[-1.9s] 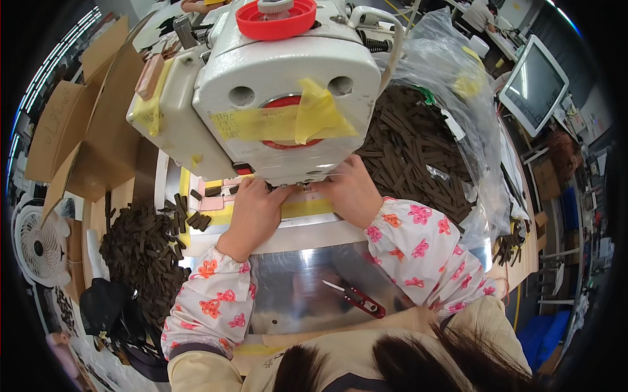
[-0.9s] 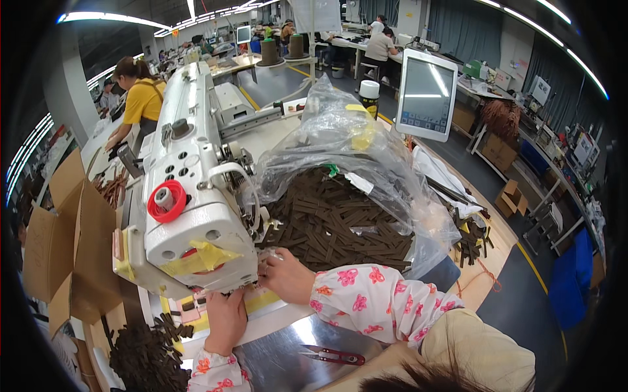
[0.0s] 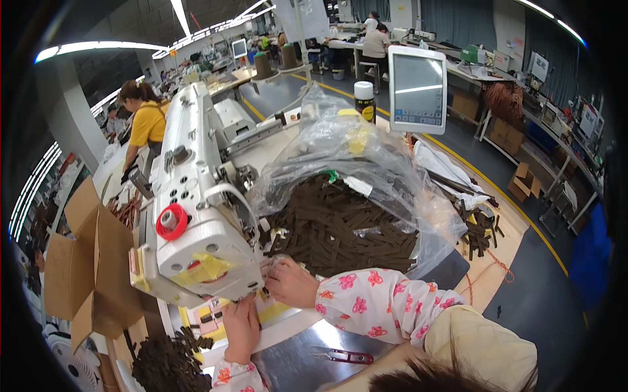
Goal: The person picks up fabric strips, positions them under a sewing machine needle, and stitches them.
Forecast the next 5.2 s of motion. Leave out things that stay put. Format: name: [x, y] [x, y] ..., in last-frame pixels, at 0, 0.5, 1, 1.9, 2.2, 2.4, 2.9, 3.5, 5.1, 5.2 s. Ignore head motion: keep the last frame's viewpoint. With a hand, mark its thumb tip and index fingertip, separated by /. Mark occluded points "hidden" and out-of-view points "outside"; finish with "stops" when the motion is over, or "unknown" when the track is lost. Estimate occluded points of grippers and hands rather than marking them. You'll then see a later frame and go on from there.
dark brown fabric strip: hidden hidden hidden [276, 292] [272, 294] [273, 295] [272, 295] [483, 199] hidden hidden
left hand: [251, 306]/[253, 298] [215, 304]/[215, 300] [259, 299]/[259, 292] [258, 299]/[264, 299] [259, 298]/[262, 303] [260, 297]/[264, 303] [260, 301]/[267, 303] [251, 297]/[254, 292] [266, 302]/[264, 302] [266, 302]/[265, 302]
right hand: [274, 290]/[270, 286] [294, 240]/[295, 239] [302, 251]/[301, 251] [289, 287]/[289, 283] [288, 295]/[286, 292] [291, 298]/[288, 294] [287, 294]/[286, 293] [489, 209]/[492, 206] [287, 299]/[284, 293] [288, 298]/[285, 291]

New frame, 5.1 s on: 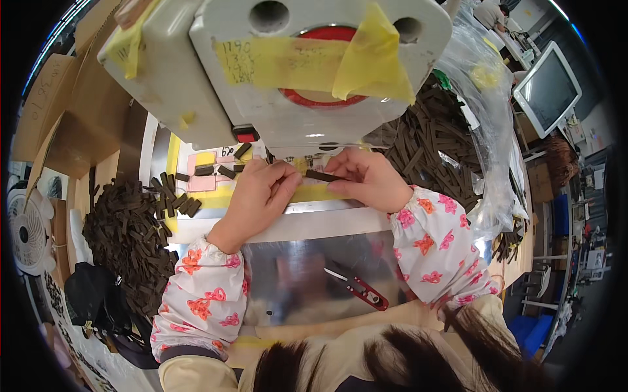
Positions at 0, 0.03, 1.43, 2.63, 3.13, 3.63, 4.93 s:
left hand: [298, 181]/[293, 179] [298, 181]/[294, 179] [297, 180]/[292, 183] [271, 168]/[280, 163] [264, 169]/[273, 169] [273, 175]/[270, 178] [273, 176]/[290, 165]
right hand: [327, 188]/[325, 179] [329, 187]/[327, 177] [338, 181]/[333, 170] [456, 183]/[460, 182] [412, 167]/[419, 165] [298, 185]/[297, 176] [340, 165]/[337, 160]

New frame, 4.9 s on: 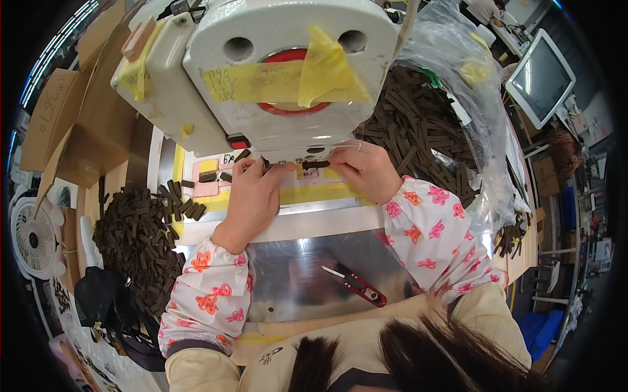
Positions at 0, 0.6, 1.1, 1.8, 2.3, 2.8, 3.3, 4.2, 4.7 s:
dark brown fabric strip: [317, 165] [310, 166] [309, 164] [309, 164] [310, 164] [307, 164] [305, 164] [304, 159] [305, 165]
left hand: [272, 180]/[288, 169] [279, 180]/[293, 169] [280, 181]/[298, 167] [279, 179]/[298, 166] [281, 181]/[304, 164] [280, 177]/[295, 164] [276, 180]/[294, 165] [278, 176]/[292, 163] [285, 180]/[293, 170]
right hand: [335, 166]/[332, 161] [324, 171]/[320, 162] [328, 172]/[321, 165] [331, 173]/[320, 167] [329, 172]/[322, 167] [327, 174]/[320, 168] [325, 172]/[322, 169] [325, 172]/[317, 165] [318, 173]/[314, 168]

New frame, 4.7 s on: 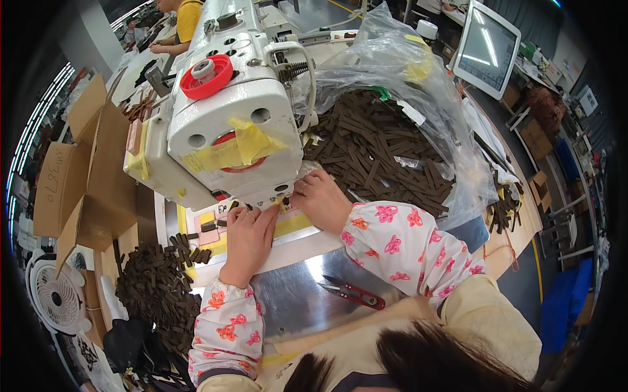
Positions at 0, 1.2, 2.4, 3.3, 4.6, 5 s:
right hand: [299, 205]/[294, 201] [303, 202]/[299, 196] [318, 197]/[312, 195] [304, 195]/[299, 192] [304, 200]/[297, 194] [302, 205]/[292, 199]

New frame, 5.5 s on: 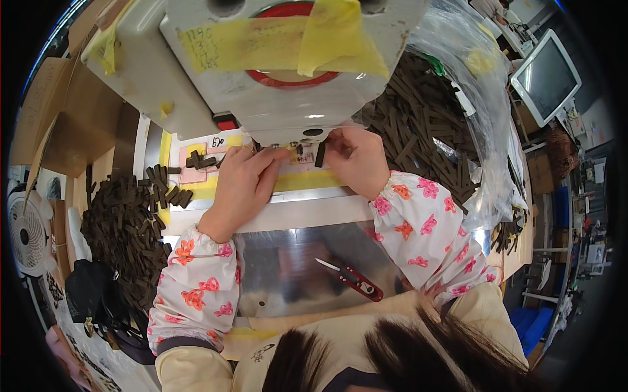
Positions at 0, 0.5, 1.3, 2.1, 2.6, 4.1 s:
dark brown fabric strip: [321, 154] [306, 160] [302, 170] [456, 151] [514, 212] hidden
left hand: [276, 163]/[286, 155] [286, 177]/[280, 174] [280, 180]/[281, 177] [263, 167]/[266, 162] [256, 156]/[259, 148] [271, 163]/[271, 159]
right hand: [328, 151]/[324, 135] [318, 161]/[317, 153] [323, 157]/[316, 156] [470, 167]/[471, 161] [510, 216]/[514, 212] [426, 134]/[429, 125]

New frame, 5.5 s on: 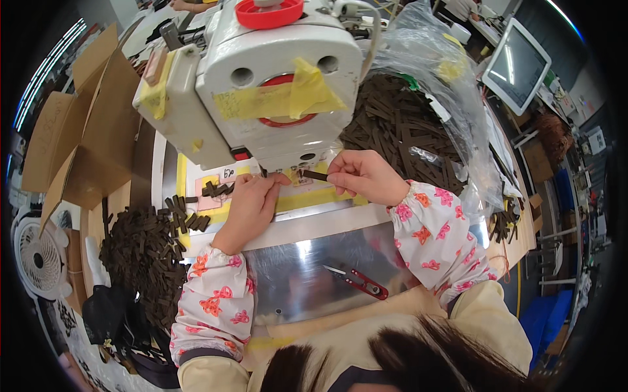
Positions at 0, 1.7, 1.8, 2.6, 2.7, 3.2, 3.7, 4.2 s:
dark brown fabric strip: [317, 175] [303, 177] [303, 176] [305, 173] [306, 172] [302, 176] stops
left hand: [278, 186]/[284, 184] [276, 190]/[284, 183] [276, 190]/[284, 182] [282, 194]/[298, 180] [281, 194]/[297, 179] [279, 190]/[287, 180] stops
right hand: [333, 177]/[335, 178] [319, 179]/[313, 172] [320, 181]/[313, 173] [321, 182]/[314, 175] [322, 181]/[315, 174] [320, 183]/[312, 177] [321, 181]/[312, 176] [322, 178]/[312, 174]

